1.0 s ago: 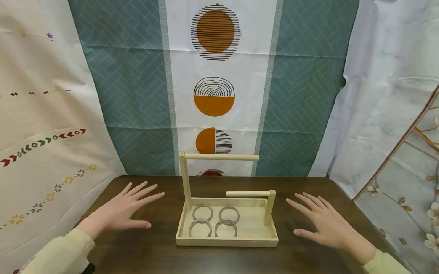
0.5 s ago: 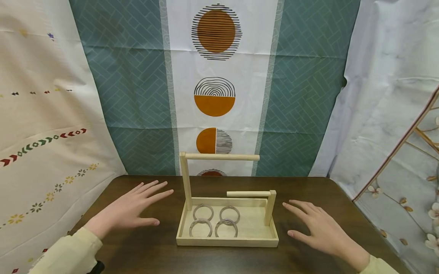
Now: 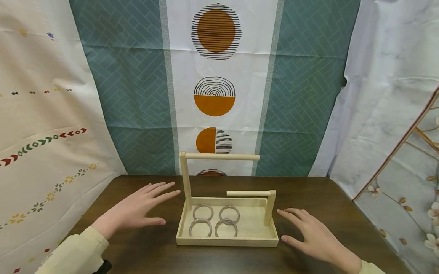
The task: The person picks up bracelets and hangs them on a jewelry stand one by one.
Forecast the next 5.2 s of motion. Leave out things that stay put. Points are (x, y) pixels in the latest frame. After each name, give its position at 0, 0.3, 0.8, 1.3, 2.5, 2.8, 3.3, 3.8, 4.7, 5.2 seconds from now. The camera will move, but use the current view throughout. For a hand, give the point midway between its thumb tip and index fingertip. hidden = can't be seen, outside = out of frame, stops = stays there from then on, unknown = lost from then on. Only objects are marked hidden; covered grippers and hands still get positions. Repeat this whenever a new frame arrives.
left hand: (171, 208) (175, 207) (185, 208) (191, 207) (208, 207) (213, 209) (220, 224) (226, 225) (227, 232) (228, 231)
right hand: (278, 224) (275, 226) (274, 227) (269, 230) (270, 226) stops

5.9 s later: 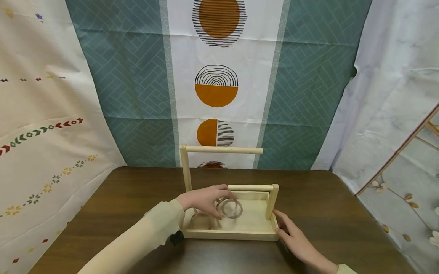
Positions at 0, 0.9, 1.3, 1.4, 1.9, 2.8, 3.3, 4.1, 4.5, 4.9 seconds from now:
pale translucent bangle bracelet: (226, 207) (219, 194) (219, 189) (220, 188) (227, 186) (232, 186) (239, 186) (251, 189) (257, 190) (260, 190)
left hand: (227, 210) (220, 195) (221, 190) (221, 188) (227, 186) (233, 186) (239, 188) (251, 189) (257, 191) (259, 192)

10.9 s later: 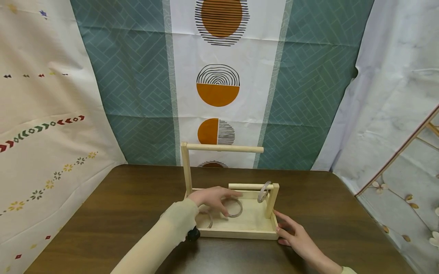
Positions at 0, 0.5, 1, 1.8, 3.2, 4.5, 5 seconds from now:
pale translucent bangle bracelet: (232, 208) (232, 209) (232, 210) (230, 212) (220, 185) (230, 183) (236, 183)
left hand: (234, 206) (233, 210) (232, 214) (229, 216) (223, 187) (229, 183) (236, 184)

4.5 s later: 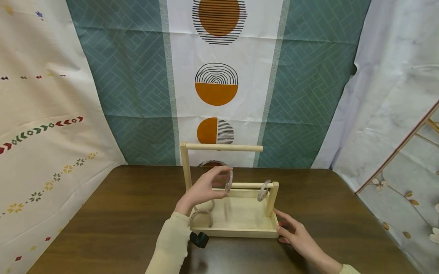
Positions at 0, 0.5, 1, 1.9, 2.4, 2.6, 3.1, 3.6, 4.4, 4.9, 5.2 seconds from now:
pale translucent bangle bracelet: (229, 182) (236, 182) (239, 185) (248, 189) stops
left hand: (228, 182) (235, 183) (239, 186) (249, 189) (250, 192) (250, 192) (249, 192) (249, 192) (248, 191) (243, 188) (235, 187)

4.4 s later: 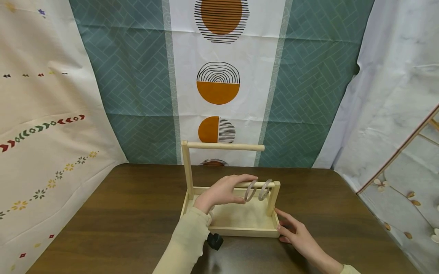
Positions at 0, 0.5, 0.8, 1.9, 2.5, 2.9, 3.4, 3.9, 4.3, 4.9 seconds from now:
left hand: (250, 190) (244, 187) (237, 187) (211, 196) (195, 202) (184, 203) (183, 211) stops

